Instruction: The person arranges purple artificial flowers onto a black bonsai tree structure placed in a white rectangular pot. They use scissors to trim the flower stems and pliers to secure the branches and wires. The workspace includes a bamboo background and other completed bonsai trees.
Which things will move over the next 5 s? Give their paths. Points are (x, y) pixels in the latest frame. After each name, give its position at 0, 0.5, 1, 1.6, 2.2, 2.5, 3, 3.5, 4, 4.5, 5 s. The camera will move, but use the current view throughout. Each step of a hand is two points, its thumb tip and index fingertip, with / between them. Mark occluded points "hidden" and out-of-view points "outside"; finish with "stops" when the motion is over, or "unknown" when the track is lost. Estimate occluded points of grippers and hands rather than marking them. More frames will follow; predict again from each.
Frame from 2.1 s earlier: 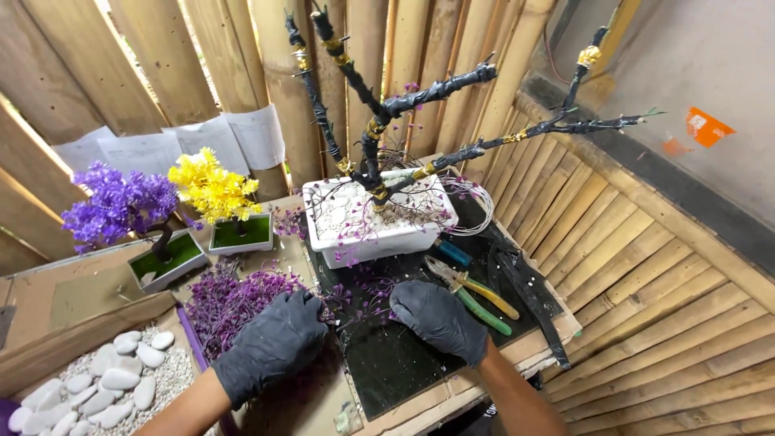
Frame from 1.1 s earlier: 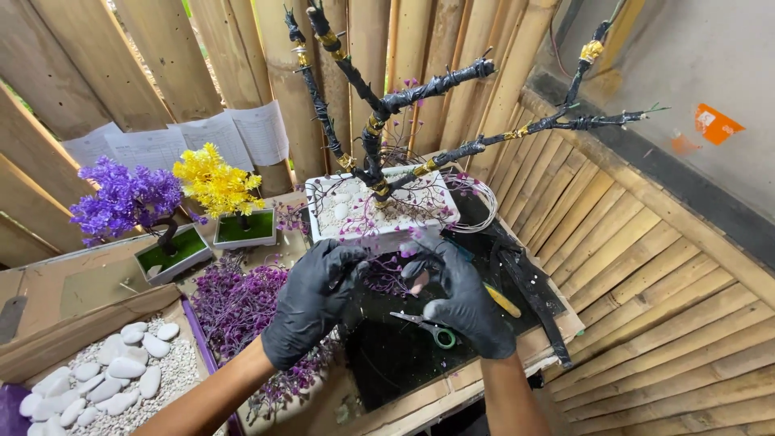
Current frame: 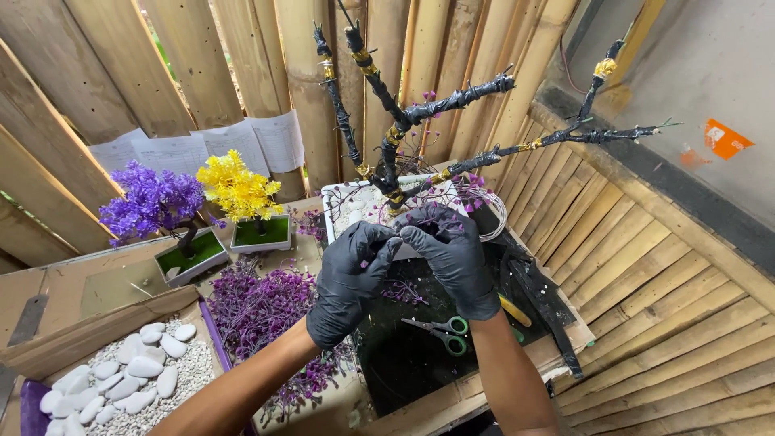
purple flower sprig: (434, 225) (467, 143) (459, 138) (453, 141) (444, 149) (443, 149) (439, 138) (451, 146) (441, 157) stops
left hand: (400, 233)/(394, 235) (377, 167)/(373, 139) (388, 157)/(386, 139) (389, 158)/(386, 151) (387, 161)/(380, 158) (386, 162)/(381, 156) (388, 163)/(385, 155) (390, 162)/(385, 154) (360, 201)/(339, 172) (330, 323)/(337, 298) (326, 358)/(339, 333)
right hand: (412, 222)/(407, 231) (415, 145)/(423, 155) (411, 142)/(418, 149) (400, 134)/(407, 145) (396, 130)/(401, 155) (400, 129)/(403, 149) (397, 130)/(402, 143) (405, 150)/(407, 150) (435, 222)/(428, 205) (393, 309)/(389, 295) (413, 293)/(414, 271)

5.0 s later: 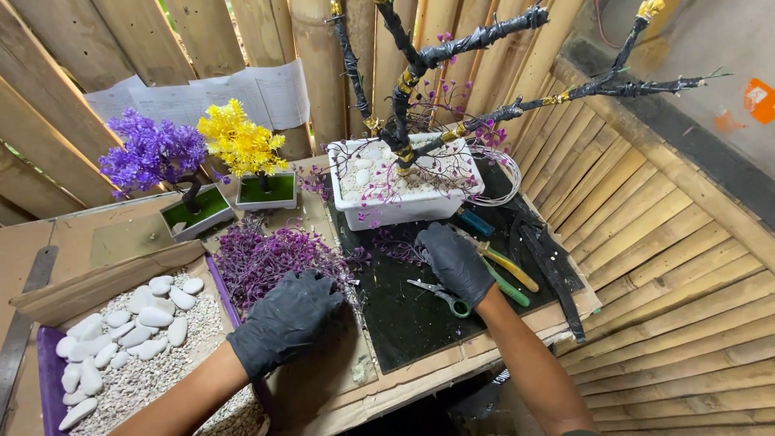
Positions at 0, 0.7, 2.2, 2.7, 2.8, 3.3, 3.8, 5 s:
purple flower sprig: (400, 248) (421, 258) hidden hidden hidden hidden (302, 147) (289, 113)
left hand: (330, 315)/(344, 292) (404, 289)/(399, 257) (372, 110)/(374, 111) (373, 108)/(381, 103) (373, 110)/(381, 105) (374, 111)/(381, 108) (387, 108)/(376, 102) (401, 92)/(375, 90)
right hand: (419, 256)/(421, 234) (433, 256)/(432, 250) (409, 162)/(414, 136) (413, 161)/(420, 135) (414, 161)/(420, 135) (412, 169)/(419, 141) (402, 163)/(412, 142) (404, 107)/(411, 98)

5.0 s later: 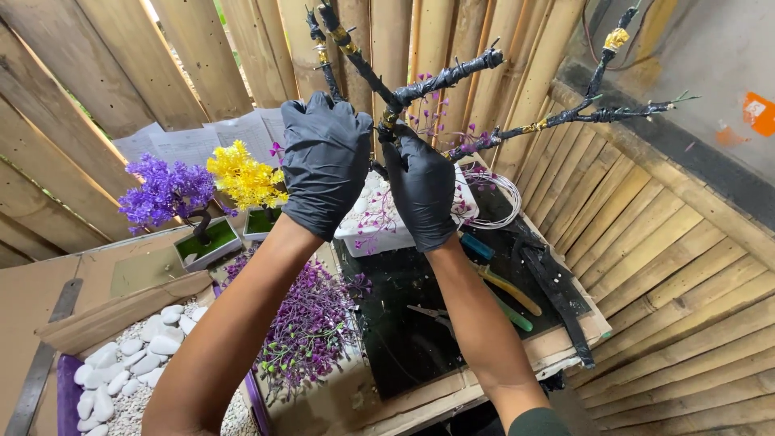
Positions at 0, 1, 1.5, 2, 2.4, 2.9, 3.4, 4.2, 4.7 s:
purple flower sprig: (277, 151) (293, 153) (283, 164) (294, 164) (370, 129) (331, 127) (357, 128) hidden hidden
left hand: (381, 126)/(358, 126) (376, 117)/(363, 120) (366, 133)/(360, 138) (362, 125)/(363, 135) (329, 93)/(322, 120) (311, 141)/(317, 104) (343, 132)/(347, 117) (355, 119)/(349, 135) (374, 138)/(362, 137)
right hand: (383, 140)/(389, 132) (377, 130)/(382, 129) (385, 133)/(384, 127) (384, 136)/(385, 131) (394, 150)/(399, 125) (385, 189)/(388, 162) (384, 210)/(385, 193) (382, 139)/(391, 128) (381, 142)/(390, 139)

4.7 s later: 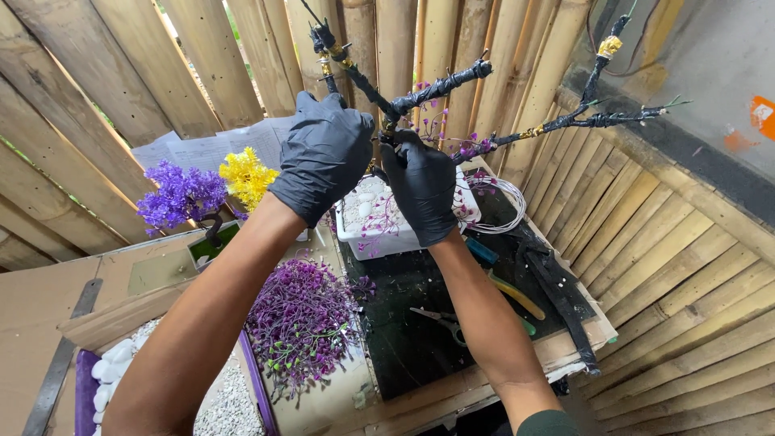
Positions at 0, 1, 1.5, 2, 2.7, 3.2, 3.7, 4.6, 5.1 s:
pliers with green and yellow handles: (509, 298) (509, 298) (509, 298) (453, 277) (423, 263) (405, 176) (361, 124) (348, 128) (357, 127)
left hand: (376, 142)/(364, 142) (270, 133)/(284, 120) (307, 316)/(292, 315) (347, 325)/(337, 327) (326, 173)/(321, 164) (360, 147)/(348, 125) (374, 136)/(346, 146) (351, 126)/(347, 141) (350, 129)/(357, 142)
right hand: (382, 146)/(390, 143) (400, 211)/(400, 185) (500, 302)/(502, 281) (487, 308)/(488, 291) (506, 308)/(495, 285) (534, 215)/(541, 200) (484, 154)/(486, 148) (464, 159)/(449, 138) (461, 167)/(450, 132)

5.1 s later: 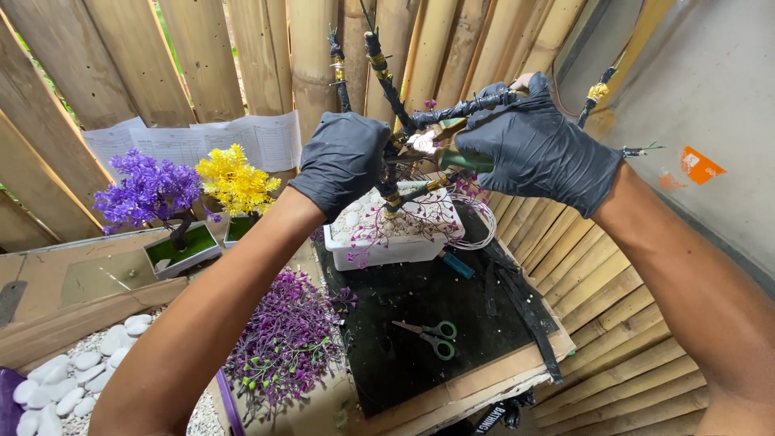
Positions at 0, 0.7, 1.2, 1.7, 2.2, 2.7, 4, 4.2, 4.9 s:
pliers with green and yellow handles: (446, 143) (445, 142) (443, 145) (442, 144) (441, 144) (442, 139) (502, 319) (486, 293) (463, 289)
left hand: (364, 139)/(369, 153) (370, 138)/(375, 148) (370, 136)/(373, 145) (372, 143)/(382, 144) (374, 140)/(385, 145) (374, 143)/(379, 145) (271, 328)/(274, 305) (244, 354)/(284, 332) (266, 356)/(280, 324)
right hand: (474, 186)/(463, 153) (470, 156)/(464, 137) (471, 144)/(464, 104) (474, 130)/(472, 125) (483, 133)/(471, 128) (462, 133)/(455, 104) (510, 320)/(504, 312) (492, 306)/(494, 300) (415, 313)/(414, 307)

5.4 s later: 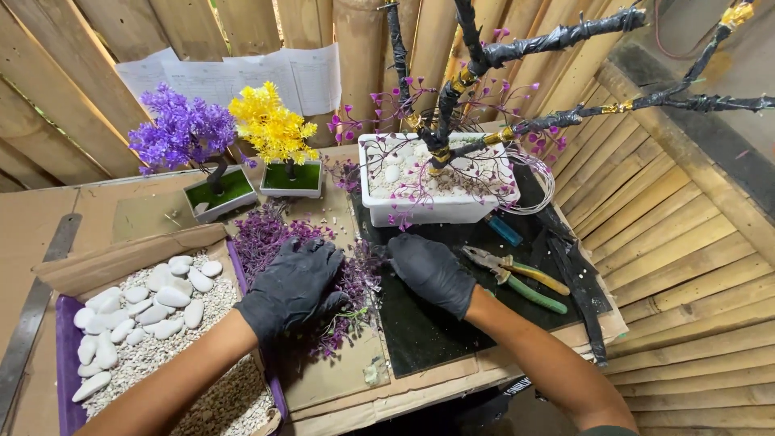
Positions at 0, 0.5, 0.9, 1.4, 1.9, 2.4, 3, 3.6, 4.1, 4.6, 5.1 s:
purple flower sprig: (367, 257) (423, 250) (386, 250) (444, 247) (420, 262) (408, 259) (383, 242) (494, 219) (491, 235) (487, 162) (478, 145)
left hand: (336, 294)/(341, 256) (341, 272)/(348, 251) (393, 273)/(375, 243) (356, 290)/(348, 241) (399, 270)/(386, 242) (373, 264)/(370, 248) (379, 241)/(358, 240) (413, 244)/(420, 227) (413, 222)/(421, 210) (323, 134)/(333, 132) (393, 113)/(405, 98)
right hand: (392, 261)/(395, 249) (459, 246)/(453, 240) (408, 261)/(410, 251) (466, 257)/(465, 250) (446, 261)/(443, 253) (420, 252)/(418, 242) (433, 242)/(436, 198) (444, 228)/(453, 226) (426, 226)/(443, 212) (448, 140)/(478, 137) (430, 123)/(457, 125)

